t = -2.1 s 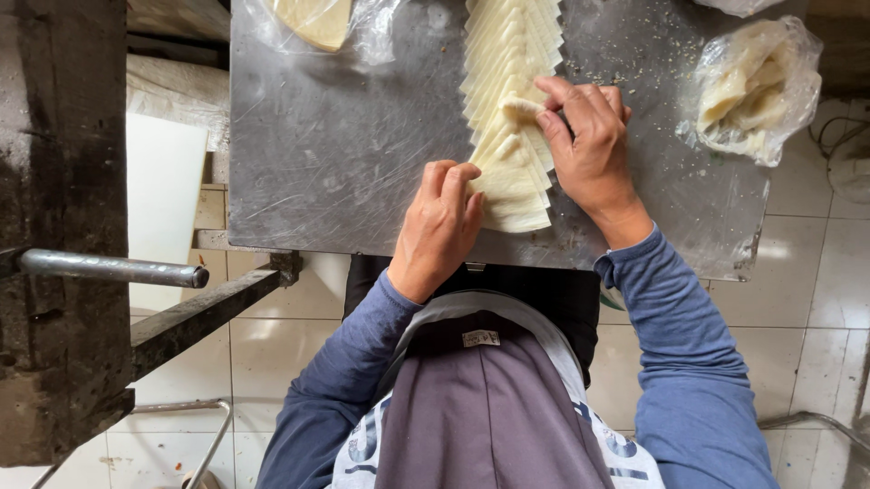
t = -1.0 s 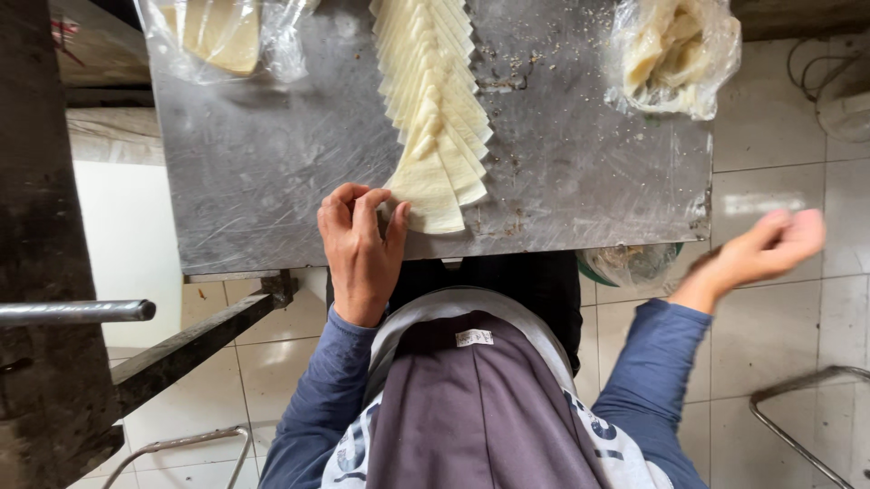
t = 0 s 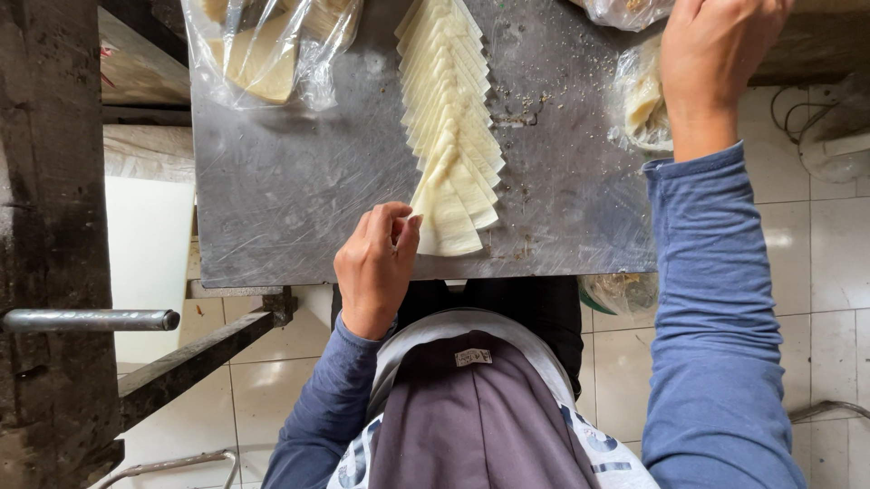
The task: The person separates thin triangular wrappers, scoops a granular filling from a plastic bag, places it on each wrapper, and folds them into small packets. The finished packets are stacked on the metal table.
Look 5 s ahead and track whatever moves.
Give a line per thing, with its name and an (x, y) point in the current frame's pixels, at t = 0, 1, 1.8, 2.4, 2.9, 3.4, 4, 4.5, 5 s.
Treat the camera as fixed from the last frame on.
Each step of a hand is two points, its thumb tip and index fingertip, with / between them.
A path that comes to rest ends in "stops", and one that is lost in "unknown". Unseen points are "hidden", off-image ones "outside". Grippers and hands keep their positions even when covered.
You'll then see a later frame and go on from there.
small filling spoon: hidden (685, 15) (464, 226) (532, 168) hidden hidden hidden hidden hidden
left hand: (413, 218)/(403, 211) (411, 224)/(402, 213) (408, 224)/(398, 215) (408, 226)/(394, 209) (411, 229)/(399, 214) (413, 228)/(403, 212) (427, 233)/(421, 220) (436, 242)/(432, 225) (439, 257)/(441, 232)
right hand: outside/(707, 6) (710, 33)/(700, 43) (501, 242)/(484, 231) (561, 187)/(557, 176) (655, 69)/(660, 45) (495, 242)/(474, 233) (490, 239)/(473, 227) (459, 245)/(447, 226) (461, 260)/(452, 238)

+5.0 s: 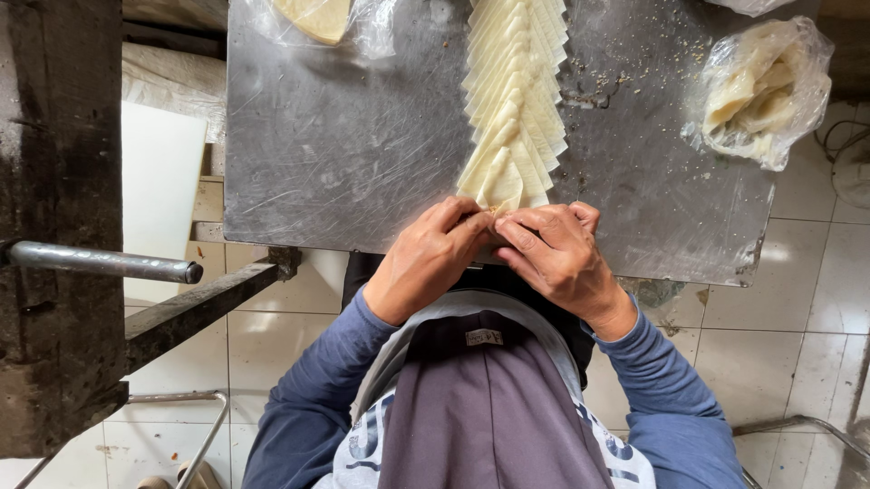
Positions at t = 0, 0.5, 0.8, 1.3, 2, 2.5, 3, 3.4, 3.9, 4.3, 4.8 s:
thin triangular pastry wrapper: (496, 198) (497, 199) (499, 200) (503, 196) (497, 193) (494, 188) (497, 189) (501, 184) (498, 166) (508, 138) (512, 127)
left hand: (482, 244)/(489, 218) (480, 240)/(487, 212) (477, 235)/(489, 217) (489, 206)/(484, 190) (488, 206)/(481, 196) (485, 202)/(478, 193) (481, 194)/(480, 184) (478, 192)/(484, 180) (467, 171)/(467, 136) (455, 170)/(456, 137) (474, 185)/(470, 148)
right hand: (503, 249)/(500, 226) (509, 243)/(500, 219) (513, 238)/(502, 219) (516, 207)/(512, 191) (500, 213)/(503, 200) (498, 208)/(498, 196) (504, 204)/(507, 190) (511, 196)/(510, 179) (496, 194)/(517, 148) (488, 157)/(539, 88) (521, 156)/(521, 121)

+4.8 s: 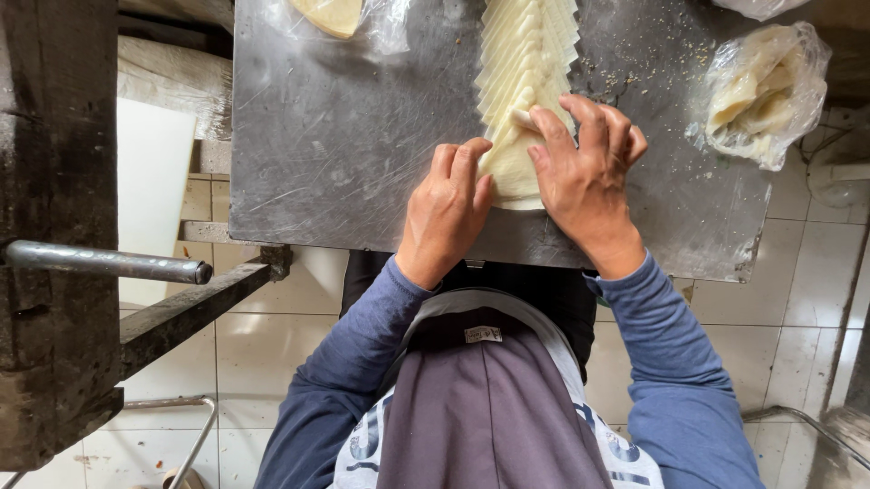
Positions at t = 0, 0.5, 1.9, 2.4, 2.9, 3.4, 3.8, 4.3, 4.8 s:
thin triangular pastry wrapper: (526, 122) (642, 115) hidden hidden hidden hidden hidden hidden hidden
thin triangular pastry wrapper: (513, 174) (540, 174) (567, 189) (560, 176) (556, 173) (549, 173) (547, 174) (545, 176) (560, 181)
small filling spoon: hidden hidden hidden hidden hidden (638, 131) (542, 176) (573, 169) (662, 106)
left hand: (487, 180)/(485, 143) (487, 182)/(477, 161) (489, 187)/(476, 172) (487, 186)/(477, 175) (487, 185)/(475, 175) (487, 184)/(477, 175) (484, 183)/(475, 174) (485, 184)/(476, 175) (491, 184)/(489, 170)
right hand: (533, 151)/(536, 117) (643, 134)/(654, 118) unknown

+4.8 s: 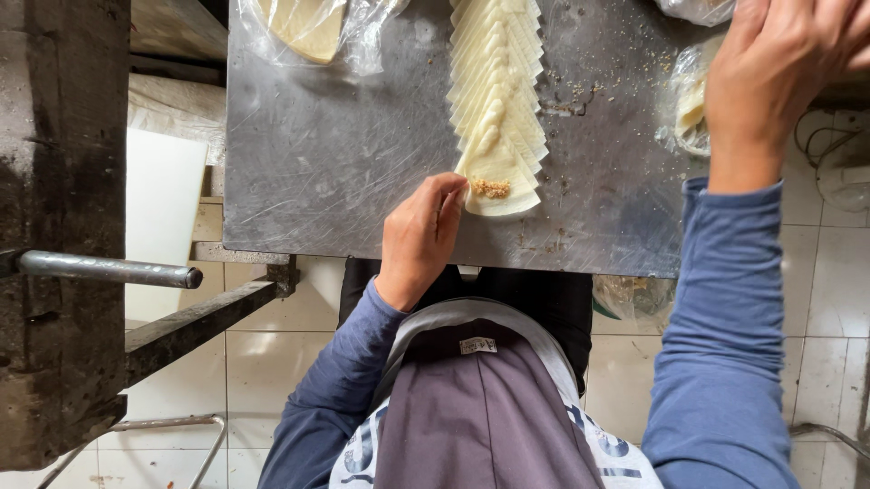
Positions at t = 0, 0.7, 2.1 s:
small filling spoon: (605, 112) (734, 3) hidden
left hand: (462, 193)/(458, 180) (473, 197)/(471, 181) (473, 203)/(478, 186)

